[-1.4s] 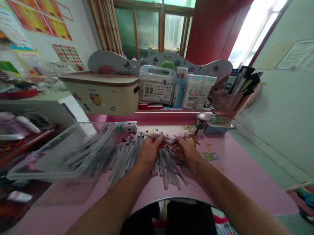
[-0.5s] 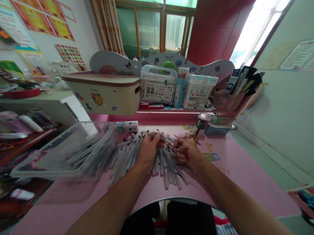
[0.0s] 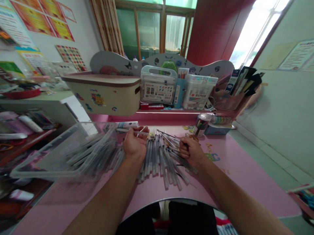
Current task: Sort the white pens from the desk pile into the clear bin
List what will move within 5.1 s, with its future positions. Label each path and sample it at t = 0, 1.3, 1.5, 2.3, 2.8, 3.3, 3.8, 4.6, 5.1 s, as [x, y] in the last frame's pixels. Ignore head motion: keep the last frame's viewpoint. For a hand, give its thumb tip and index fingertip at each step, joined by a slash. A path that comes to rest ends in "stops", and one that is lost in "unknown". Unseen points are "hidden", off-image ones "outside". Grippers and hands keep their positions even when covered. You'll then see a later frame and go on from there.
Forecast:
translucent white pen: [133, 132] [169, 157] [160, 144] [77, 117] hidden hidden hidden hidden hidden
translucent white pen: hidden hidden hidden hidden hidden [167, 137] [168, 142] [166, 142] [158, 136]
left hand: [132, 127]/[136, 129] [170, 146]/[174, 145] [162, 137]/[165, 140] [81, 129]/[84, 122] [89, 138]/[92, 130] [176, 138]/[174, 135] [169, 137]/[169, 141] [167, 137]/[167, 140] [165, 135]/[161, 132]
right hand: [179, 138]/[185, 145] [181, 140]/[177, 144] [182, 137]/[182, 142] [186, 158]/[186, 162] [181, 152]/[181, 155] [172, 145]/[172, 147] [170, 148]/[171, 155] [169, 147]/[165, 152] [176, 145]/[173, 146]

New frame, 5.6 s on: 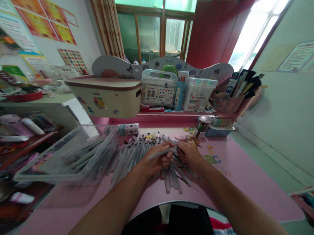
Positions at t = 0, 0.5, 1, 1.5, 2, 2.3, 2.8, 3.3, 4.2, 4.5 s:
translucent white pen: [162, 153] [165, 142] [165, 141] [165, 141] [165, 142] [166, 142] [162, 141] [148, 134] [168, 156] [169, 156]
left hand: [172, 148]/[174, 146] [168, 139]/[169, 141] [167, 138]/[168, 141] [166, 139]/[168, 141] [166, 138]/[168, 141] [167, 138]/[168, 141] [165, 136]/[167, 142] [157, 133]/[155, 133] [168, 145]/[171, 144] [166, 144]/[172, 144]

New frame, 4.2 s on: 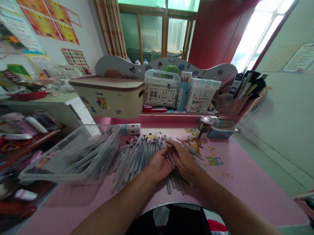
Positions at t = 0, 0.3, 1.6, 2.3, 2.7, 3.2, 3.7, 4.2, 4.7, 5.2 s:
right hand: [175, 154]/[167, 142] [181, 152]/[175, 137] [183, 147]/[182, 150] [183, 157]/[184, 159] [174, 155]/[175, 155] [172, 152]/[172, 158] [172, 151]/[175, 158] [172, 150]/[172, 157] [172, 152]/[175, 160] [172, 153]/[169, 150]

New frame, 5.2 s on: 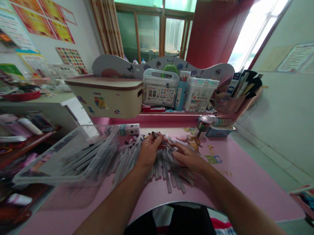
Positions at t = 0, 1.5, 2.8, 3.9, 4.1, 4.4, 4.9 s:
translucent white pen: [168, 146] [167, 143] [162, 142] [167, 150] [163, 156] [168, 158] [170, 158]
left hand: [163, 136]/[161, 136] [167, 140]/[169, 142] [164, 137]/[165, 140] [168, 141]/[166, 141] [162, 141]/[164, 145] [169, 148]/[173, 144] [169, 148]/[173, 146]
right hand: [171, 153]/[169, 150] [177, 143]/[181, 150] [176, 146]/[179, 147] [173, 149]/[174, 150] [178, 154]/[175, 148] [179, 148]/[174, 146] [176, 147]/[171, 137]

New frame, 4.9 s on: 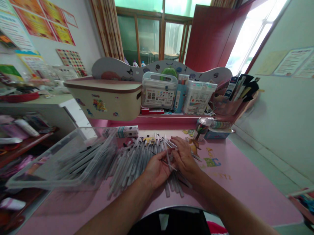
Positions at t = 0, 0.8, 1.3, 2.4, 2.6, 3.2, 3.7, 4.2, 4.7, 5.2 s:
translucent white pen: [169, 161] [111, 126] hidden hidden hidden hidden hidden hidden hidden hidden
left hand: [168, 151]/[172, 149] [132, 138]/[131, 136] unknown
right hand: [175, 150]/[170, 140] [185, 144]/[183, 144] [189, 142]/[185, 142] [188, 148]/[185, 149] [188, 150]/[186, 151] [173, 160]/[172, 155] [171, 156]/[168, 160] stops

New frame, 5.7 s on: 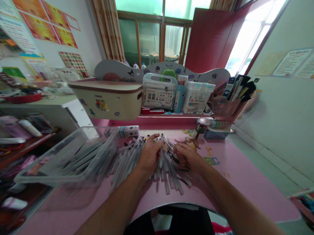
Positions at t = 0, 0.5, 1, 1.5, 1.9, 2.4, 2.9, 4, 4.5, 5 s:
translucent white pen: [167, 145] [161, 155] [167, 144] [167, 144] [166, 145] [166, 145] [154, 140] [162, 151] [168, 160] [165, 157]
left hand: [164, 140]/[160, 136] [170, 150]/[172, 149] [165, 141]/[167, 143] [165, 140]/[167, 143] [165, 140]/[167, 144] [165, 141]/[167, 144] [159, 138]/[162, 143] [160, 142]/[162, 145] [168, 149]/[171, 149] [166, 149]/[168, 149]
right hand: [175, 146]/[175, 153] [175, 144]/[179, 155] [174, 148]/[177, 148] [174, 147]/[176, 148] [174, 145]/[175, 149] [174, 145]/[175, 150] [176, 153]/[174, 149] [178, 149]/[175, 145] [172, 154]/[166, 150] [190, 136]/[186, 136]

